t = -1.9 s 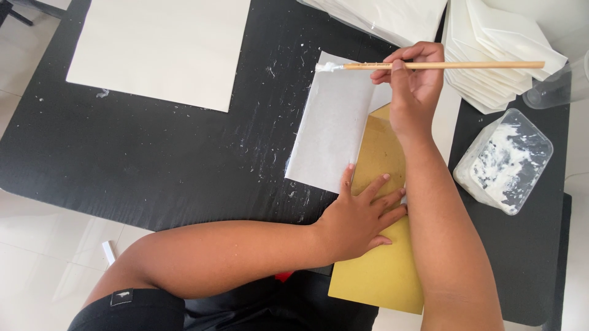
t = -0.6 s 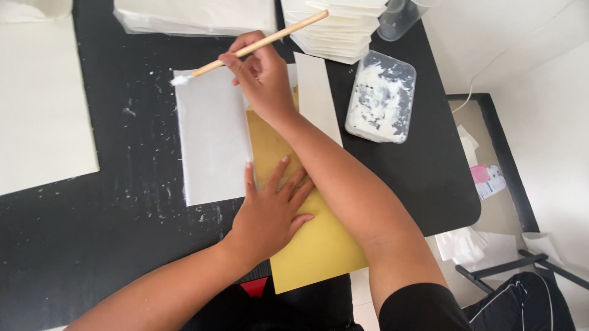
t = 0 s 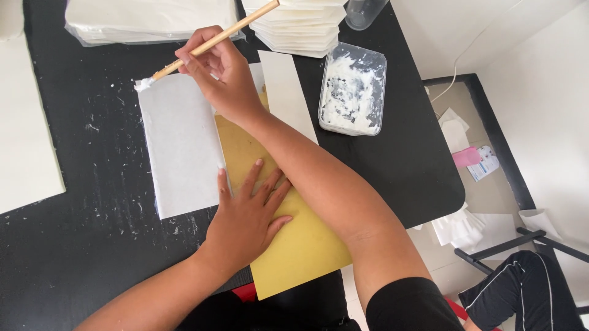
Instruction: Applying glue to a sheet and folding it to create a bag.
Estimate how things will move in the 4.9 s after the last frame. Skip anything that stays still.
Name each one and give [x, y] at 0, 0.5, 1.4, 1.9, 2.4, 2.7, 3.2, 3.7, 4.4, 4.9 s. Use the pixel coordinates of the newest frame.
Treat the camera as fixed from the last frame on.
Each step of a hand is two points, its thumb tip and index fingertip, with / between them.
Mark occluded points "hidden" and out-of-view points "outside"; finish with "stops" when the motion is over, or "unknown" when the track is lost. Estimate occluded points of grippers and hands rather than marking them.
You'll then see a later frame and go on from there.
wooden glue brush: [208, 44] [197, 47] [185, 47] [190, 51] [190, 54] [182, 51] [174, 43] [175, 48] [185, 51] [183, 48]
right hand: [181, 57]/[186, 57] [182, 55]/[189, 46] [162, 59]/[170, 56] [170, 65]/[177, 59] [173, 69]/[175, 62] [158, 59]/[165, 56] [147, 54]/[160, 51] [150, 55]/[157, 54] [159, 59]/[167, 57] [159, 58]/[165, 55]

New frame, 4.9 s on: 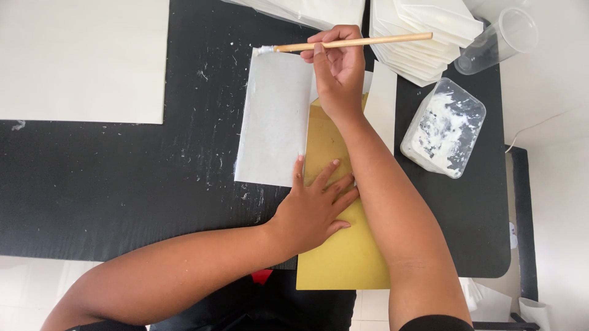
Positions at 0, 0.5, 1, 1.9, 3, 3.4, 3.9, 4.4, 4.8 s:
wooden glue brush: [344, 43] [330, 41] [335, 45] [342, 42] [324, 44] [330, 53] [284, 120] [432, 104] [561, 113]
right hand: [318, 44]/[325, 42] [311, 42]/[320, 42] [316, 49]/[324, 45] [320, 42]/[328, 41] [309, 44]/[314, 43] [305, 62]/[311, 62] [264, 134]/[260, 138] [417, 61]/[436, 31] [536, 97]/[540, 100]

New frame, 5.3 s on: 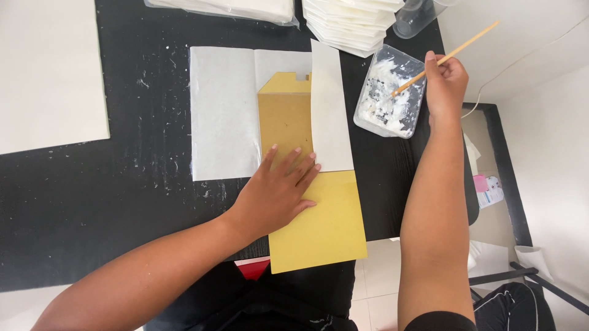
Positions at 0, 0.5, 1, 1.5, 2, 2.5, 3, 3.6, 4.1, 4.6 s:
white paper sheet: [260, 111] [260, 111] [260, 111] [260, 111] [260, 114] [255, 89] [256, 112] [257, 111] [258, 114] [262, 115]
left hand: [313, 205]/[316, 165] [313, 205]/[314, 167] [313, 204]/[318, 166] [313, 204]/[320, 167] [313, 207]/[318, 172] [281, 132]/[272, 114] [257, 57]/[241, 63] [257, 66]/[240, 52] [213, 97]/[167, 47] [243, 167]/[193, 114]
right hand: [431, 52]/[430, 61] [430, 56]/[462, 49] [348, 102]/[352, 78] [345, 95]/[356, 70] [301, 109]/[309, 76] [303, 108]/[308, 77] [308, 107]/[310, 76] stops

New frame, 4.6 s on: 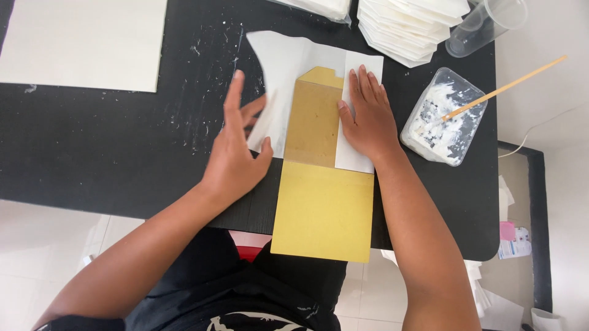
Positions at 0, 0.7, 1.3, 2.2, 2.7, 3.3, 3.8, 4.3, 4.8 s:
white paper sheet: [296, 101] [296, 103] [295, 102] [325, 104] [339, 108] [345, 106] stops
left hand: [268, 141]/[235, 77] [277, 138]/[253, 88] [270, 64]/[248, 58] [279, 159]/[253, 69] [265, 152]/[262, 92] [329, 148]/[350, 120] [336, 154]/[358, 120] [338, 166]/[358, 147] [352, 148]/[354, 117]
right hand: [343, 102]/[352, 72] [340, 100]/[351, 74] [343, 102]/[352, 72] [345, 103]/[356, 72] [356, 100]/[358, 72] [369, 98]/[365, 70] [365, 92]/[376, 66] [371, 88]/[374, 67] [376, 86]/[376, 65]

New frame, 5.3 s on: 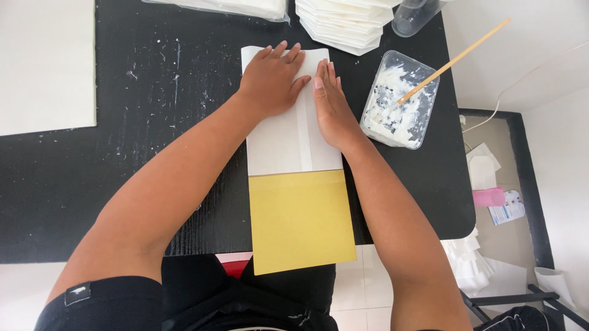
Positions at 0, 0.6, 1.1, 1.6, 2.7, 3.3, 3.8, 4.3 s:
white paper sheet: [292, 112] [285, 142] [251, 118] [256, 113] [255, 110] [250, 110] [247, 101] [248, 100]
yellow cardboard template: [296, 180] [287, 217] [265, 192] [256, 180] [250, 184] [250, 184] [247, 173] [235, 175]
left hand: [307, 77]/[303, 53] [293, 228]/[303, 179] [276, 217]/[286, 185] [276, 86]/[274, 60] [274, 74]/[268, 44] [246, 183]/[250, 165] [225, 85]/[208, 75] [219, 85]/[208, 70]
right hand: [317, 79]/[321, 61] [304, 90]/[314, 63] [287, 110]/[288, 85] [286, 112]/[278, 90] [287, 110]/[280, 87] [284, 111]/[276, 89] [267, 74]/[273, 67] [270, 79]/[274, 70]

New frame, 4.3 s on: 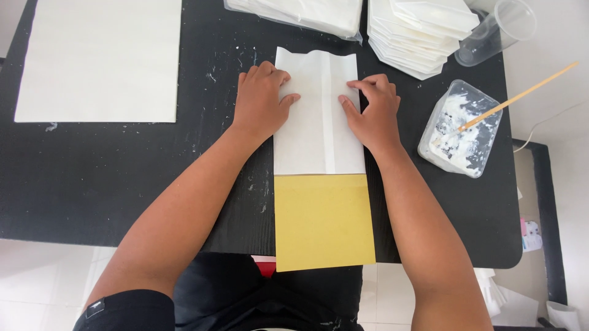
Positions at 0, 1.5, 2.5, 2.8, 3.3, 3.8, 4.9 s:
white paper sheet: [318, 112] [318, 123] [319, 131] [320, 131] [324, 134] stops
yellow cardboard template: [320, 181] [320, 181] [320, 181] [320, 181] [331, 193] stops
left hand: [295, 96]/[285, 81] [295, 95]/[297, 83] [325, 132]/[332, 124] [315, 152]/[324, 133] [331, 155]/[335, 125] [342, 137]/[337, 125] [320, 129]/[309, 138]
right hand: [344, 96]/[348, 88] [342, 95]/[345, 86] [348, 123]/[332, 97] [326, 120]/[333, 93] [343, 107]/[335, 88] [354, 101]/[342, 84] [316, 139]/[337, 87]

